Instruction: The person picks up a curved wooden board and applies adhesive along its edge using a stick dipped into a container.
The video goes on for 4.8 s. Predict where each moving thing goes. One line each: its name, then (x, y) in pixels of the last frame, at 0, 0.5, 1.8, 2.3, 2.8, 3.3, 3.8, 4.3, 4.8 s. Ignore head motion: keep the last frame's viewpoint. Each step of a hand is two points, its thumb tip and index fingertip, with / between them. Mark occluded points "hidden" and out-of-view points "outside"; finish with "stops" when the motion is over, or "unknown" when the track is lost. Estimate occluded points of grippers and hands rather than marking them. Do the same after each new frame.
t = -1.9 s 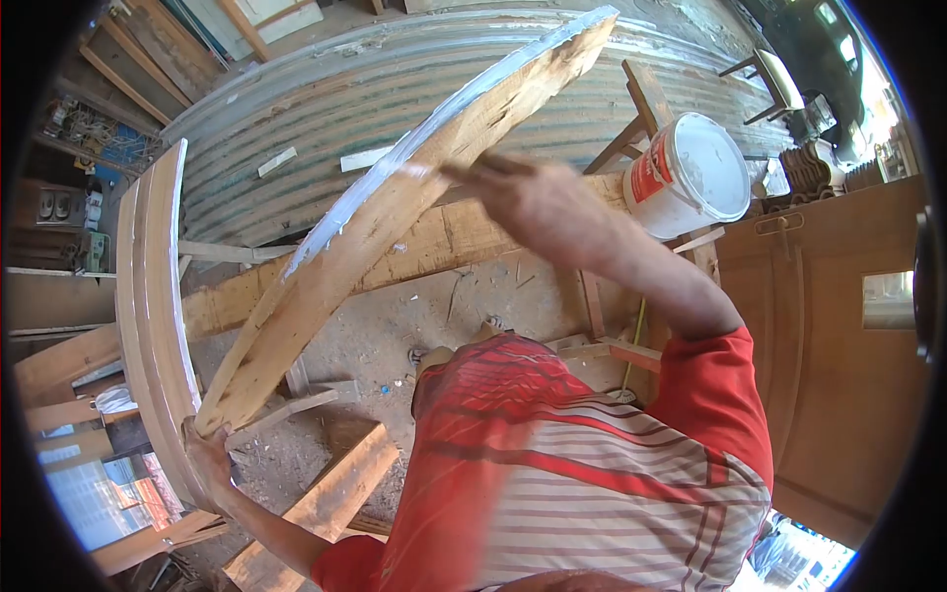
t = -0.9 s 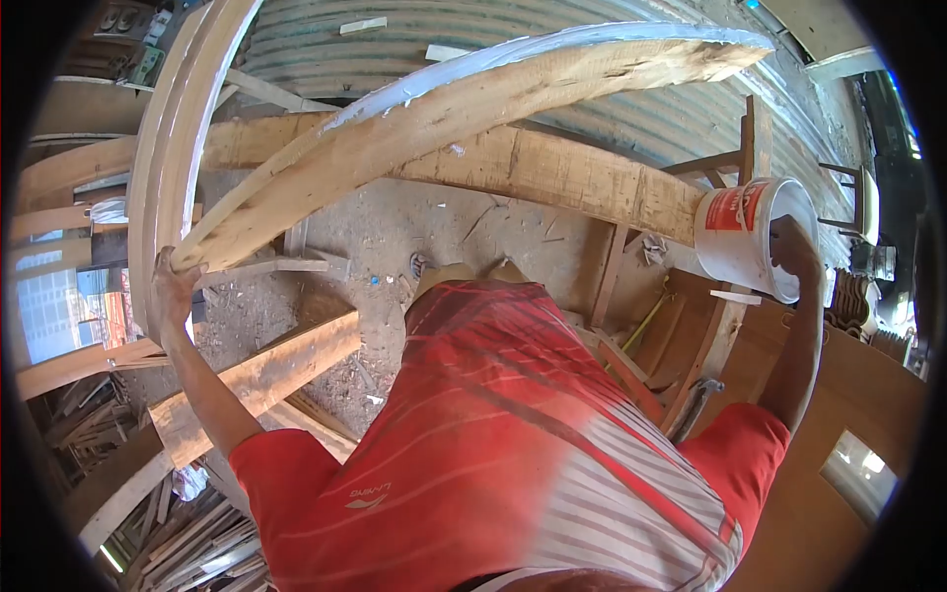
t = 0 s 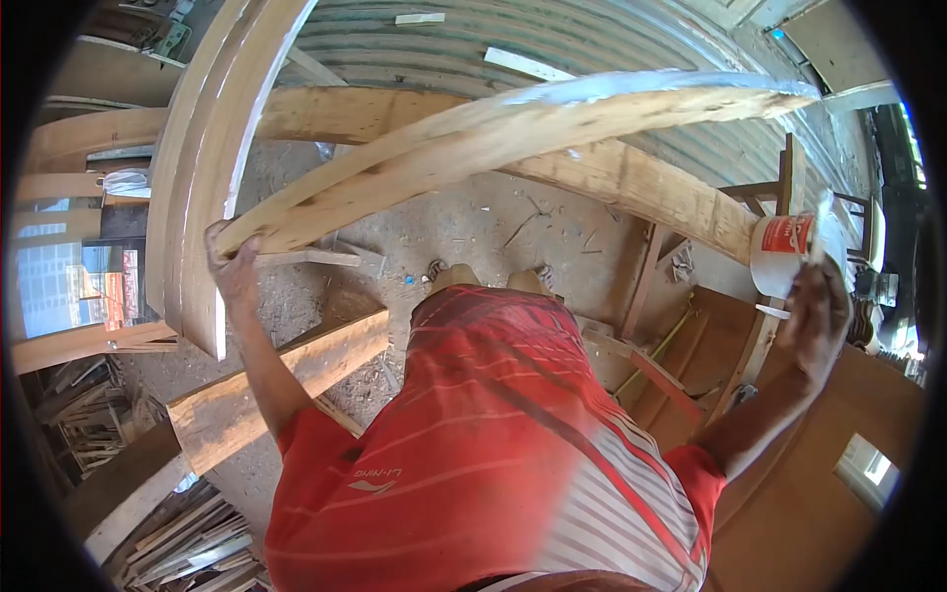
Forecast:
long light wooden board: (481, 133) (379, 166) (383, 164) (409, 161) (417, 156) (426, 157) (429, 154) (431, 155) (401, 156)
thin wooden glue stick: (818, 244) (407, 161) (429, 148) (412, 156) (537, 123) (557, 109) (571, 115) (574, 119) (415, 143)
left hand: (257, 238)/(234, 224) (265, 236)/(249, 218) (266, 233)/(250, 215) (267, 231)/(257, 216) (267, 231)/(256, 214) stops
right hand: (816, 272)/(809, 253) (444, 202)/(425, 163) (457, 214)/(415, 142) (435, 212)/(407, 140) (545, 174)/(529, 106) (568, 153)/(561, 102) (582, 156)/(580, 119) (587, 163)/(579, 120) (431, 208)/(419, 158)

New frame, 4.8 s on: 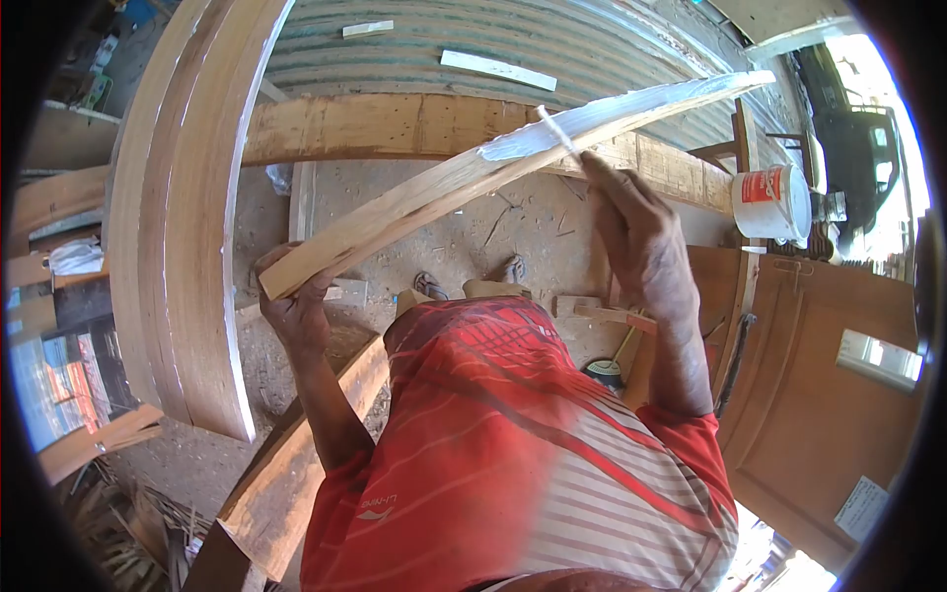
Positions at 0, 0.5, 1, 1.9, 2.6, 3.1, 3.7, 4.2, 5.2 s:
long light wooden board: (496, 160) (502, 168) (524, 193) (486, 260) (452, 268) (447, 262) (433, 273) (445, 263) (475, 228)
thin wooden glue stick: (570, 145) (671, 104) (664, 136) (612, 208) (456, 270) (553, 214) (366, 330) (385, 330) (579, 185)
left hand: (327, 271)/(294, 253) (333, 283)/(301, 259) (361, 322)/(318, 299) (367, 337)/(335, 317) (352, 326)/(324, 301) (351, 322)/(322, 301) (351, 325)/(325, 301) stops
right hand: (592, 208)/(581, 161) (712, 143)/(692, 115) (694, 143)/(696, 137) (638, 247)/(633, 214) (513, 308)/(489, 272) (581, 256)/(569, 219) (424, 371)/(377, 344) (447, 366)/(403, 341) (601, 220)/(587, 184)

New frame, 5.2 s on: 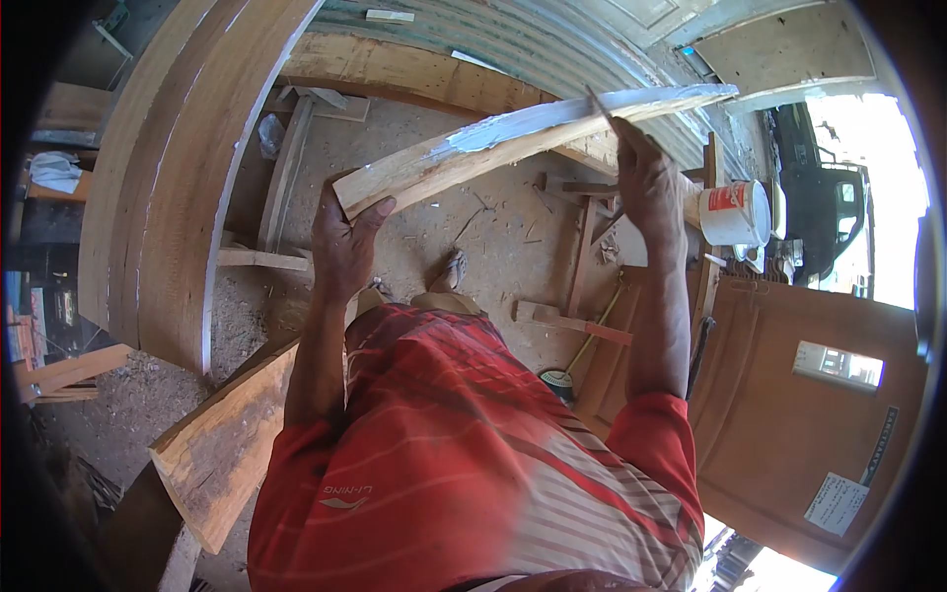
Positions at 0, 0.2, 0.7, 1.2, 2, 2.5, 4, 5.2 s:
long light wooden board: (525, 130) (520, 134) (530, 129) (522, 131) (510, 137) (510, 135) (526, 129) (566, 127)
thin wooden glue stick: (607, 115) (493, 165) (576, 141) (454, 141) (542, 145) (479, 151) (635, 102) (645, 178)
right hand: (620, 142)/(612, 116) (525, 190)/(505, 155) (574, 147)/(576, 143) (465, 189)/(468, 158) (548, 201)/(533, 152) (522, 199)/(485, 149) (643, 130)/(634, 104) (653, 239)/(662, 207)

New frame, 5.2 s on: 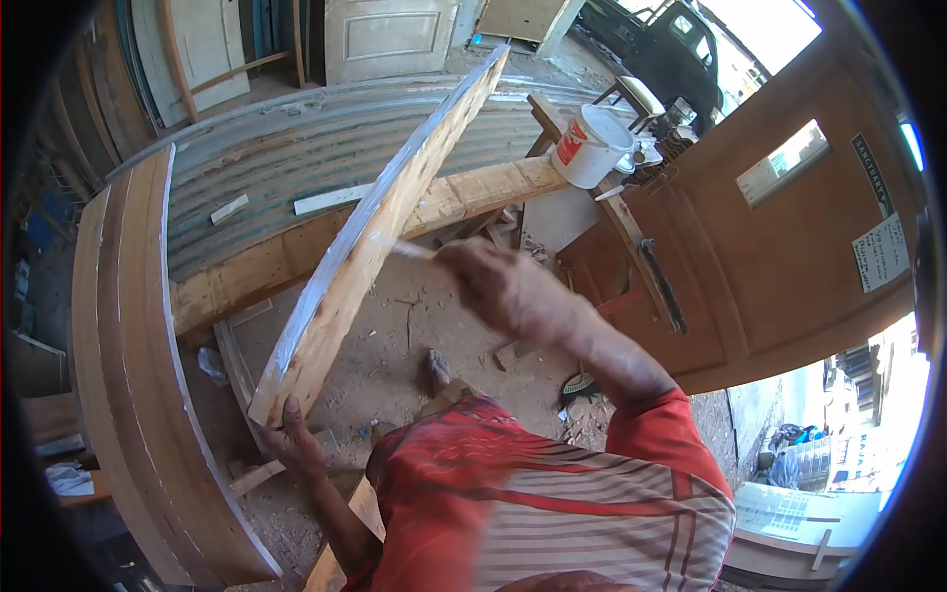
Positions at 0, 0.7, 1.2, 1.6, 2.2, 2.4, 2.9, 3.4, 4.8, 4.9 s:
long light wooden board: (370, 237) (383, 189) (372, 191) (374, 192) (363, 256) (351, 298) (347, 329) stops
thin wooden glue stick: (417, 252) hidden hidden (612, 120) (547, 180) (502, 222) (348, 387) (336, 431) (339, 394) (334, 409)
left hand: (286, 401)/(261, 390) (282, 406)/(252, 418) (290, 404)/(258, 412) (284, 409)/(248, 420) (303, 398)/(277, 401) (307, 406)/(276, 404) (329, 421)/(303, 421) stops
right hand: (465, 286)/(447, 260) (604, 129)/(604, 131) (590, 146)/(593, 149) (619, 120)/(626, 127) (588, 151)/(571, 150) (510, 222)/(485, 211) (380, 383)/(347, 379) (379, 432)/(338, 433) (392, 412)/(340, 408) (387, 420)/(334, 417)

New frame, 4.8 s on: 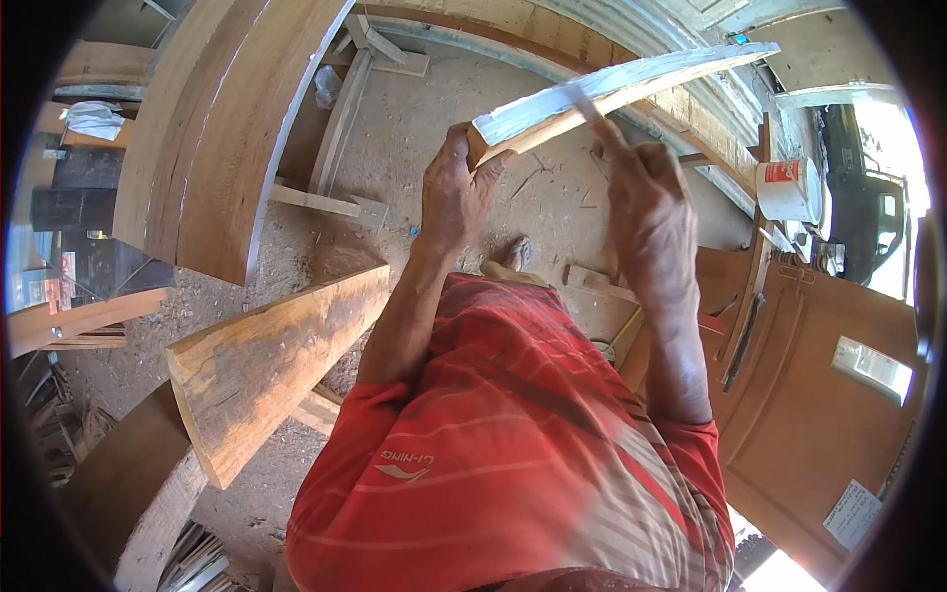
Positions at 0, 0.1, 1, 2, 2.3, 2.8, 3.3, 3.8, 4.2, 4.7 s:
long light wooden board: (610, 89) (611, 87) (619, 91) (629, 87) (631, 85) (629, 77) (614, 78) (615, 87) (607, 94) (594, 112)
thin wooden glue stick: (592, 115) (578, 121) (681, 90) (661, 93) (738, 75) (745, 73) (759, 58) (787, 71) (771, 86) (780, 48)
left hand: (511, 153)/(482, 131) (511, 153)/(482, 130) (511, 154)/(483, 131) (510, 153)/(481, 134) (498, 158)/(477, 144) (489, 162)/(456, 149) (464, 172)/(440, 167) (452, 180)/(431, 168) (431, 185)/(389, 176) (391, 204)/(353, 204)
right hand: (615, 179)/(586, 125) (610, 180)/(579, 124) (688, 125)/(679, 89) (679, 138)/(666, 94) (742, 99)/(734, 68) (753, 96)/(744, 64) (771, 78)/(765, 54) (785, 79)/(787, 77) (772, 73)/(766, 74) (778, 57)/(778, 56)

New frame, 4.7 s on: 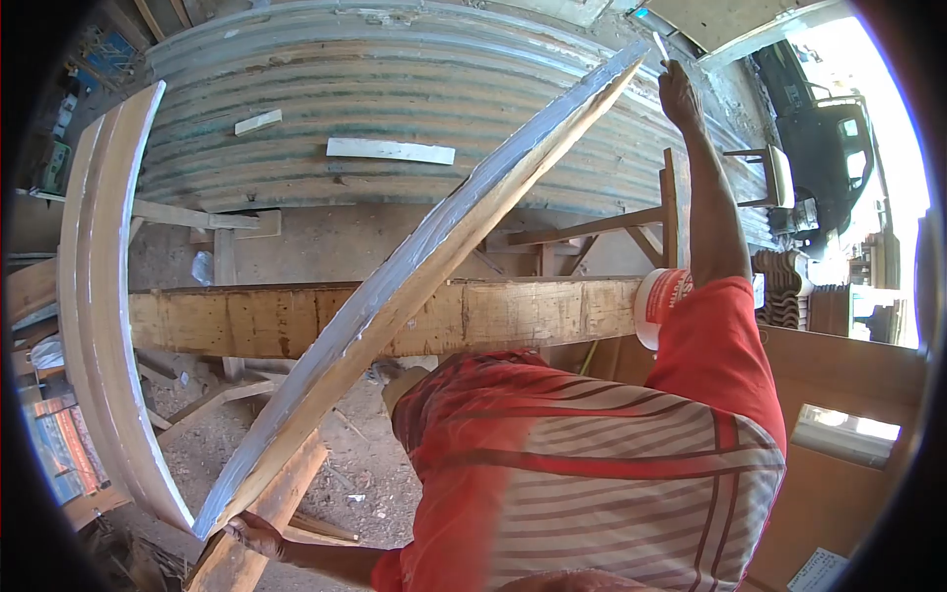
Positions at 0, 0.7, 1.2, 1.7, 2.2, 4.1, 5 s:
long light wooden board: (407, 278) (387, 291) (389, 282) (402, 401) (423, 525) (303, 506) hidden
thin wooden glue stick: (663, 53) (616, 75) (603, 77) (661, 33) (617, 85) (470, 203) (559, 416)
left hand: (228, 520)/(216, 506) (240, 533)/(236, 521) (243, 534)/(230, 525) (280, 557)/(299, 563) outside unknown
right hand: (661, 74)/(663, 67) (616, 56)/(599, 60) (602, 54)/(593, 58) (651, 52)/(646, 41) (606, 103)/(613, 103) (442, 179)/(447, 165) (537, 424)/(534, 417)

